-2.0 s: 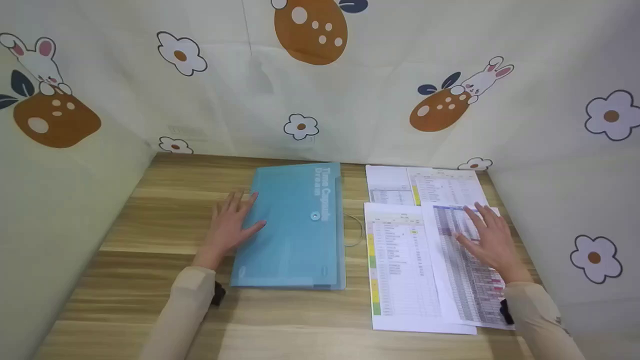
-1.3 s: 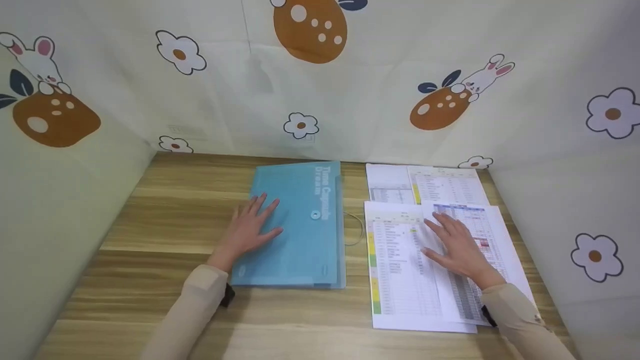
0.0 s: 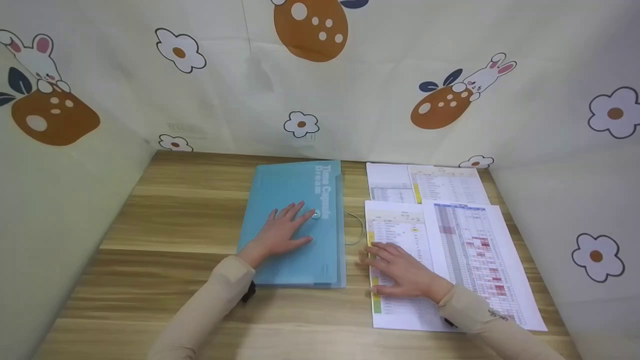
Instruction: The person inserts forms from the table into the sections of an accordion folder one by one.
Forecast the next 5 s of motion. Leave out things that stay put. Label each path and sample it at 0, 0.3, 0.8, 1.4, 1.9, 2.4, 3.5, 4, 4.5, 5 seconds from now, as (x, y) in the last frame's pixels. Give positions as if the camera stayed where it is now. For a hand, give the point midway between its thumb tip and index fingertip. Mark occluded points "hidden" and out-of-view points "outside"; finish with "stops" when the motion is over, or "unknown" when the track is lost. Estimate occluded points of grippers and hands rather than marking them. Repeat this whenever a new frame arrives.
right hand: (362, 277) (353, 286) (347, 295) stops

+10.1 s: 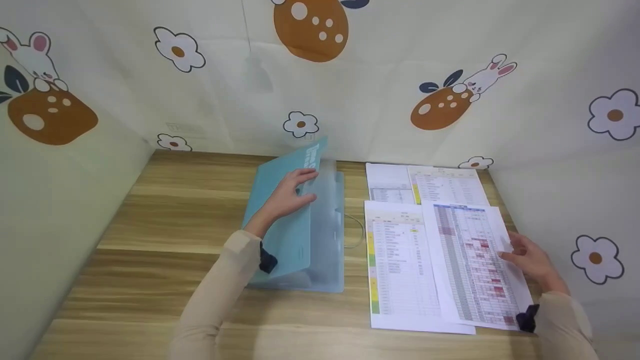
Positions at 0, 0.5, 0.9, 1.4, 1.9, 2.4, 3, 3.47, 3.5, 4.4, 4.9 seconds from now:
form with blue header and red cells: (476, 261) (476, 262) (476, 261) (475, 259) (474, 251) (471, 238) (461, 220) (452, 210) (450, 209) (435, 190) (427, 183)
right hand: (500, 245) (502, 252) (504, 250) (502, 252) (507, 242) (504, 228) (498, 214) (490, 207) (490, 207) (473, 194) (464, 193)

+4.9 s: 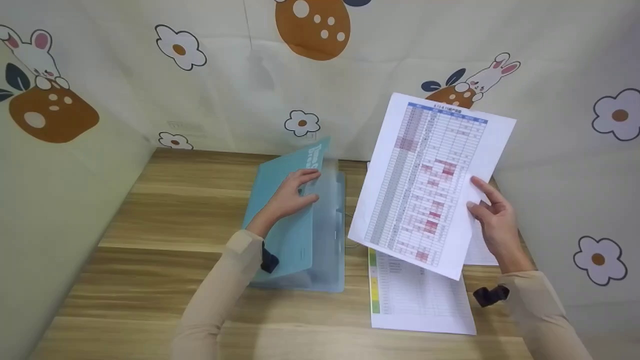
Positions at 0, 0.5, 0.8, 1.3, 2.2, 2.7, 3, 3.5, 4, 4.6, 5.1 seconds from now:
light blue accordion folder: (284, 215) (301, 222) stops
form with blue header and red cells: (429, 183) (428, 182) (415, 187) (397, 200) (374, 212) (363, 214) (357, 212) (349, 212) (344, 212) stops
left hand: (315, 187) (328, 192) stops
right hand: (466, 193) (466, 192) (454, 197) (432, 208) (405, 215) (395, 211) (390, 208) (381, 205) (376, 200) (368, 204) (365, 230)

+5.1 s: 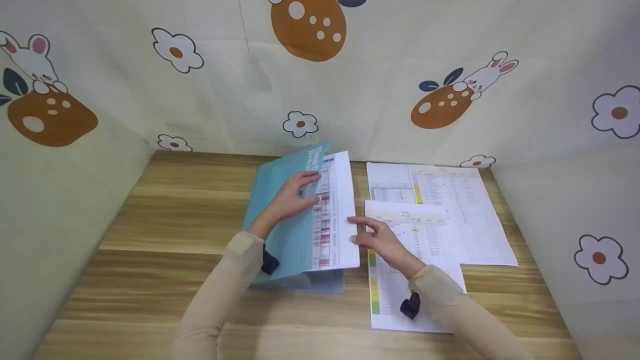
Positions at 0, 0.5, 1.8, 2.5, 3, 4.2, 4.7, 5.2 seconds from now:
right hand: (347, 230) (341, 232) (314, 237) (316, 235) (349, 227) (426, 241) (436, 242) (440, 245)

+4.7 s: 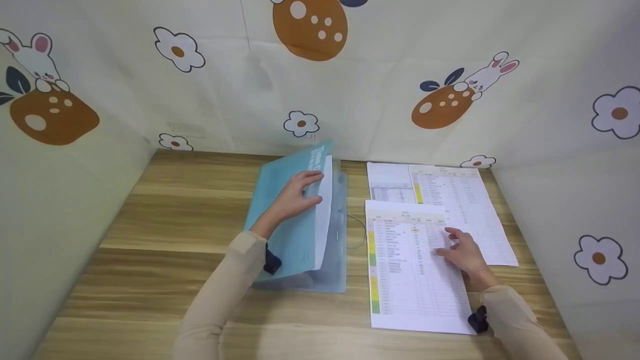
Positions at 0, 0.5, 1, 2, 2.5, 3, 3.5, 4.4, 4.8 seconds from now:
form with yellow and green side stripe: (413, 262) (413, 262) (414, 262) (412, 264) (412, 264) (412, 263) (414, 254) (429, 221) (431, 211)
right hand: (436, 242) (440, 245) (442, 244) (442, 249) (444, 247) (438, 258) (443, 246) (463, 218) (466, 212)

